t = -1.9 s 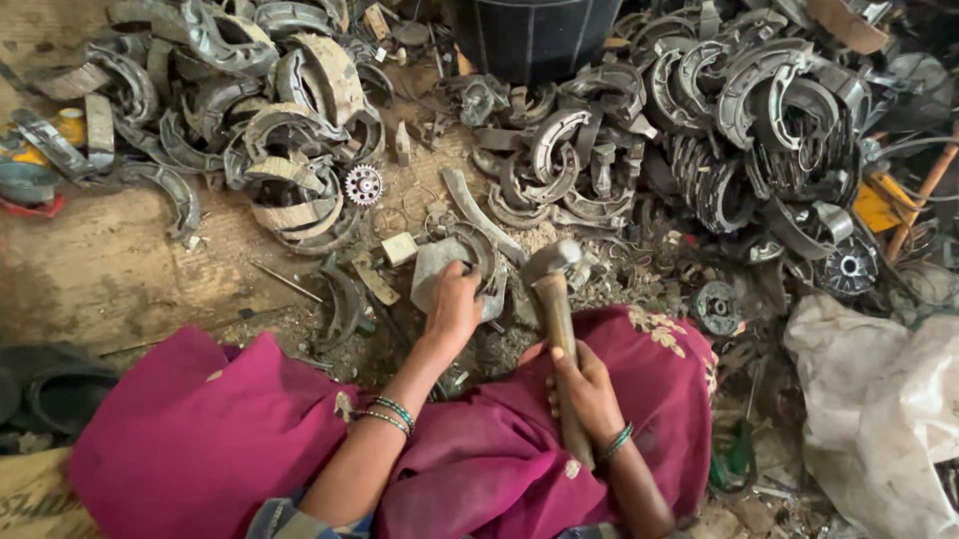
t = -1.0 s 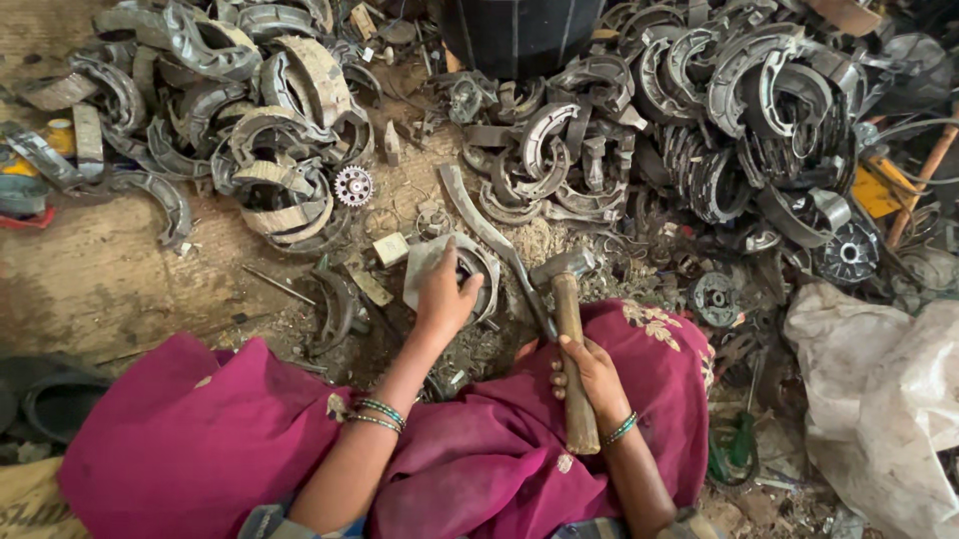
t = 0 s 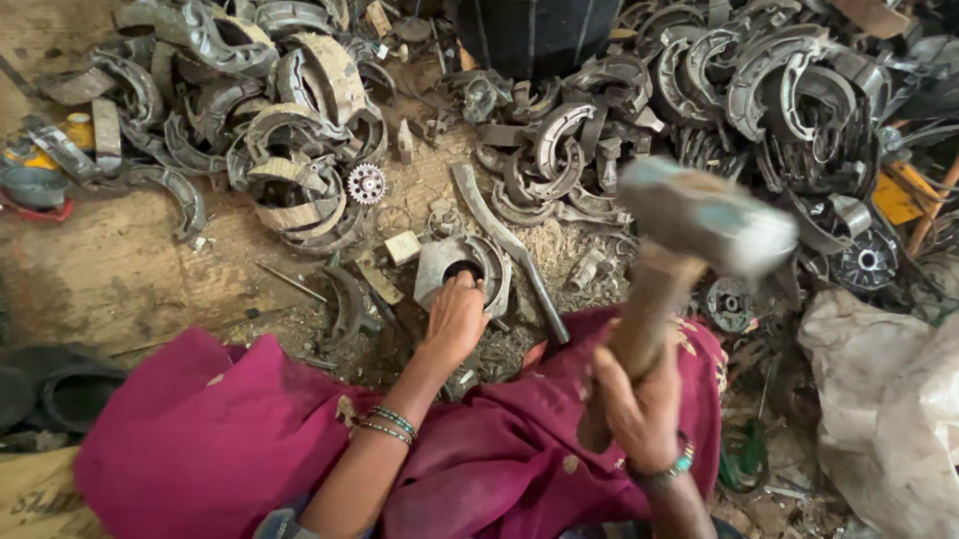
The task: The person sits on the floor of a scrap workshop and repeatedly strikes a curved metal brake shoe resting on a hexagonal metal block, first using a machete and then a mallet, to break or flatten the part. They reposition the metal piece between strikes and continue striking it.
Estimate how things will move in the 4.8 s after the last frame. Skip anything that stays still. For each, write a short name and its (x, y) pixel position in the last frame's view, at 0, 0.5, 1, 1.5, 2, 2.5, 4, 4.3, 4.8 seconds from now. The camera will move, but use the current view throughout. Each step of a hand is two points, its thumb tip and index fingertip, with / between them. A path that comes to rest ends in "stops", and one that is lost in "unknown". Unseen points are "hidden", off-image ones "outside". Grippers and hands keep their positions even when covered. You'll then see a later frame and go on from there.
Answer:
wooden-handled metal mallet: (662, 284) (626, 292) (551, 320) (719, 291) (624, 295) (543, 334) (574, 306) (563, 314) (554, 319)
right hand: (592, 359)/(611, 336) (600, 354)/(611, 334) (544, 363)/(558, 349) (627, 347)/(639, 332) (599, 361)/(610, 344) (541, 365)/(555, 347) (564, 356)/(579, 341) (563, 369)/(568, 358) (554, 363)/(565, 354)

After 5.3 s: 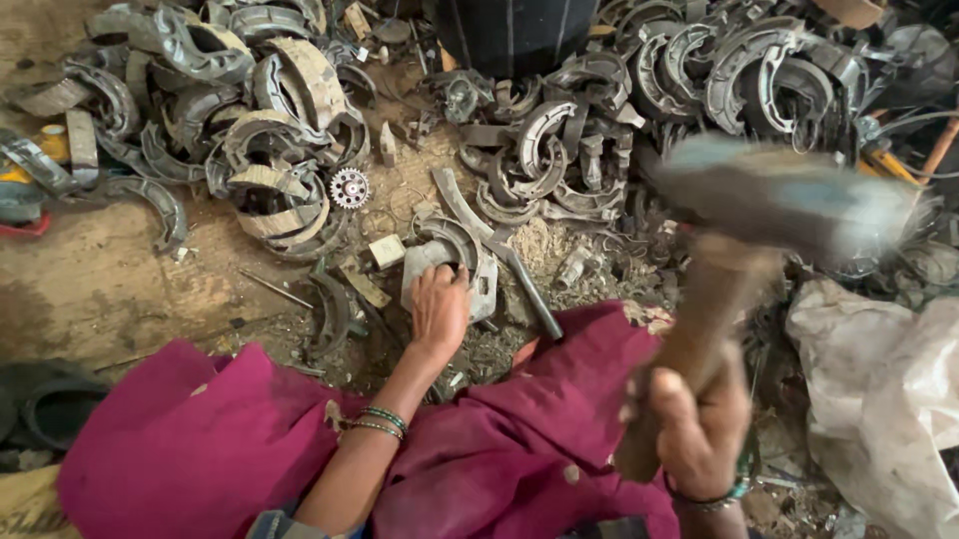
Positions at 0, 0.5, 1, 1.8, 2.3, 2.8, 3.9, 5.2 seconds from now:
wooden-handled metal mallet: (722, 292) (535, 309) (551, 282) (720, 340) hidden hidden hidden hidden
curved machete: (490, 240) (490, 240) (490, 240) (490, 240) (490, 240) (491, 237) (488, 231) (776, 209)
curved metal brake shoe: (460, 241) (453, 242) (464, 241) (460, 233) (446, 242) (438, 234) (445, 229) (451, 240)
left hand: (472, 293)/(465, 268) (468, 287)/(461, 278) (470, 285)/(469, 277) (471, 288)/(462, 262) (443, 259)/(438, 249) (410, 257)/(403, 249) (443, 254)/(426, 225) (450, 262)/(438, 236)
right hand: (655, 369)/(665, 344) (531, 349)/(543, 332) (543, 335)/(557, 320) (729, 341)/(706, 345) (708, 383)/(728, 375) (490, 304)/(502, 274) (512, 288)/(532, 283) (585, 277)/(591, 264)

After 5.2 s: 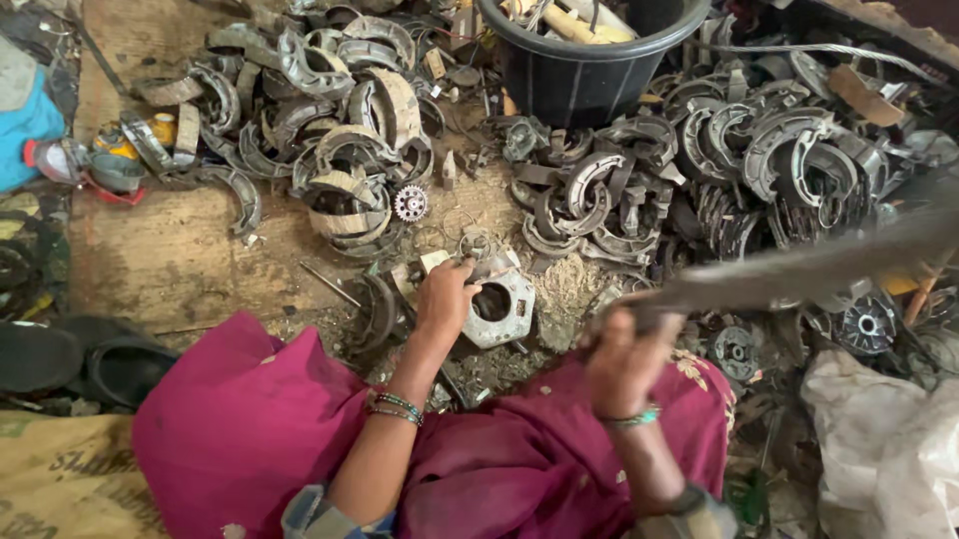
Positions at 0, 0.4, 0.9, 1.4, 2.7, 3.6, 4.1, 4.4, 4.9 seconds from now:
curved machete: (802, 269) (631, 179) (566, 237) (512, 262) (563, 226) (593, 230) (523, 273) (689, 191) (575, 252)
right hand: (610, 316)/(616, 305) (593, 314)/(596, 312) (560, 339)/(574, 335) (552, 339)/(565, 319) (563, 335)/(569, 321) (578, 335)/(585, 336) (537, 343)/(553, 339) (612, 314)/(609, 315) (559, 344)/(573, 342)

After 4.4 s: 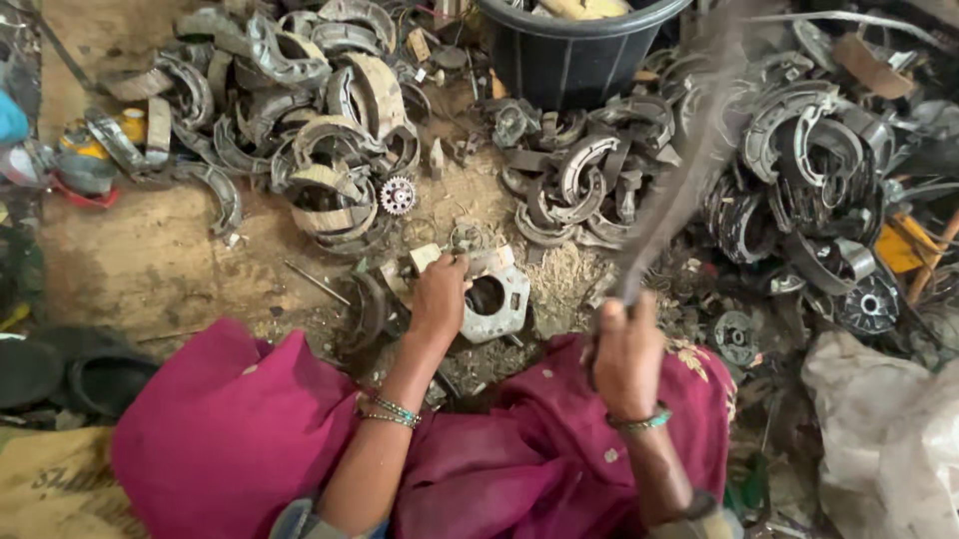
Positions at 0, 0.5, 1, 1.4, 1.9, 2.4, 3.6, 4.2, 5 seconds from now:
curved machete: (686, 172) (571, 237) (539, 255) (536, 261) (537, 260) (543, 235) (591, 173) (638, 166) (809, 260)
curved metal brake shoe: (479, 262) (479, 260) (491, 255) (442, 234) (451, 235) (468, 243) (472, 247) stops
left hand: (460, 275)/(462, 265) (460, 272)/(463, 258) (493, 273)/(480, 245) (437, 237)/(430, 228) (439, 243)/(420, 214) (452, 233)/(451, 236) (460, 241)/(460, 244) (473, 246)/(468, 247) (466, 244)/(459, 253)
right hand: (610, 302)/(607, 303) (557, 331)/(571, 328) (542, 330)/(551, 328) (543, 331)/(550, 332) (540, 329)/(549, 334) (543, 337)/(553, 323) (565, 330)/(576, 326) (578, 327)/(583, 322) (615, 318)/(612, 314)

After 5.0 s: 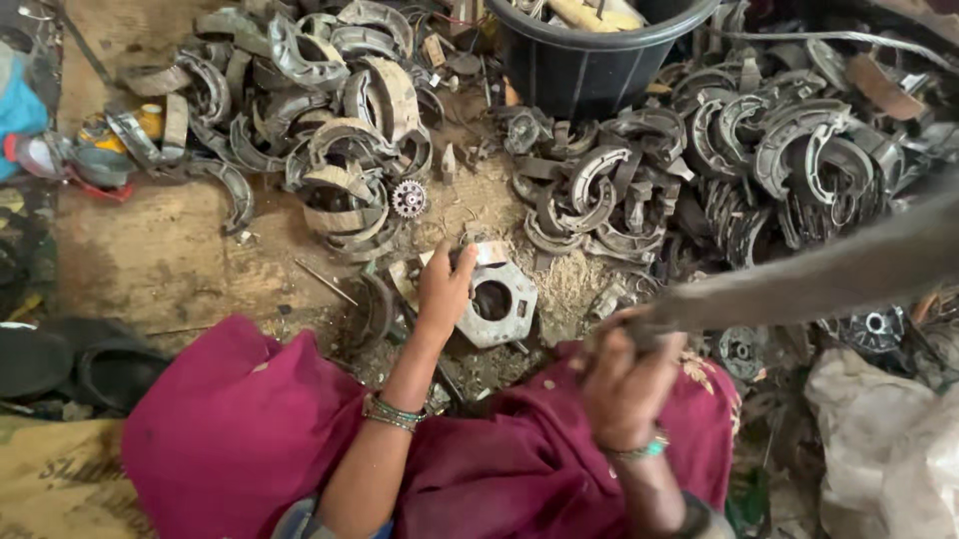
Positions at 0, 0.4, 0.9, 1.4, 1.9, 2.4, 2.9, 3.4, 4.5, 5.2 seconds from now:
curved machete: (817, 277) (564, 182) (531, 223) (513, 244) (589, 216) (790, 203) (592, 188) (509, 221) (505, 237) (534, 233)
left hand: (473, 248)/(466, 257) (481, 248)/(470, 249) (483, 245)/(468, 237) (478, 245)/(463, 243) (472, 249)/(461, 246) (476, 256)/(458, 244) (466, 252)/(450, 244) (468, 251)/(452, 239) (487, 253)/(461, 238) (476, 247)/(453, 230)
right hand: (621, 327)/(618, 323) (558, 327)/(570, 326) (532, 326)/(545, 322) (527, 331)/(546, 329) (564, 327)/(565, 327) (631, 338)/(626, 329) (572, 332)/(574, 333) (514, 324)/(528, 317) (515, 325)/(535, 318) (536, 326)/(551, 323)

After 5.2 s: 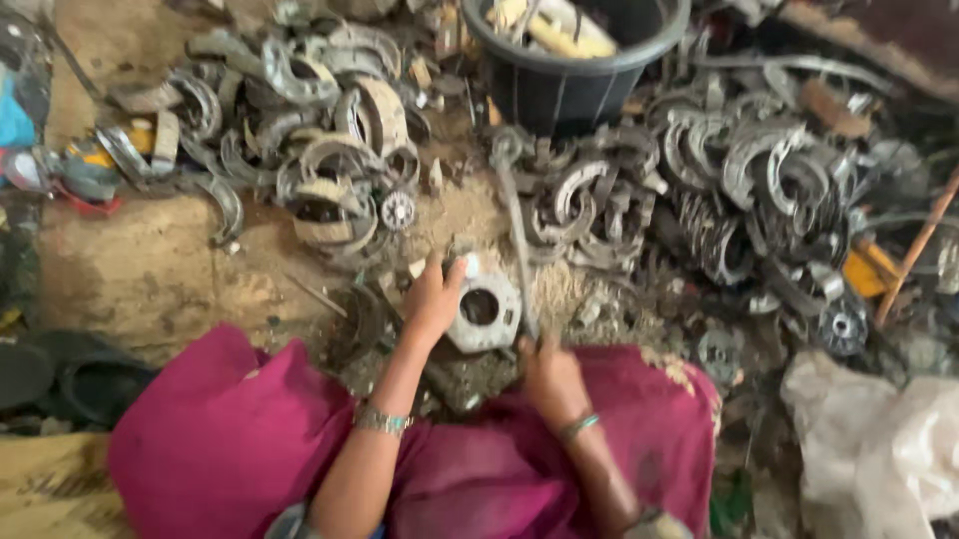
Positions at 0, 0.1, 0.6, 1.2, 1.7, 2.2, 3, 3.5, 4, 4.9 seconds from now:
curved machete: (518, 247) (544, 225) (505, 257) (532, 285) (507, 261) (504, 283) (504, 289) (541, 236) (522, 239) (506, 266)
left hand: (462, 262)/(440, 246) (463, 263)/(444, 251) (468, 263)/(445, 248) (449, 253)/(430, 241) (454, 260)/(436, 257) (438, 252)/(435, 246) (461, 313)/(451, 288) (466, 314)/(458, 293) (458, 311)/(450, 305) (440, 286)/(434, 277)
right hand: (523, 338)/(537, 335) (543, 337)/(552, 336) (517, 339)/(533, 337) (532, 351)/(546, 349) (533, 352)/(535, 361) (513, 353)/(521, 352) (503, 362)/(514, 363) (509, 351)/(524, 342) (505, 348)/(521, 340) (502, 351)/(515, 343)

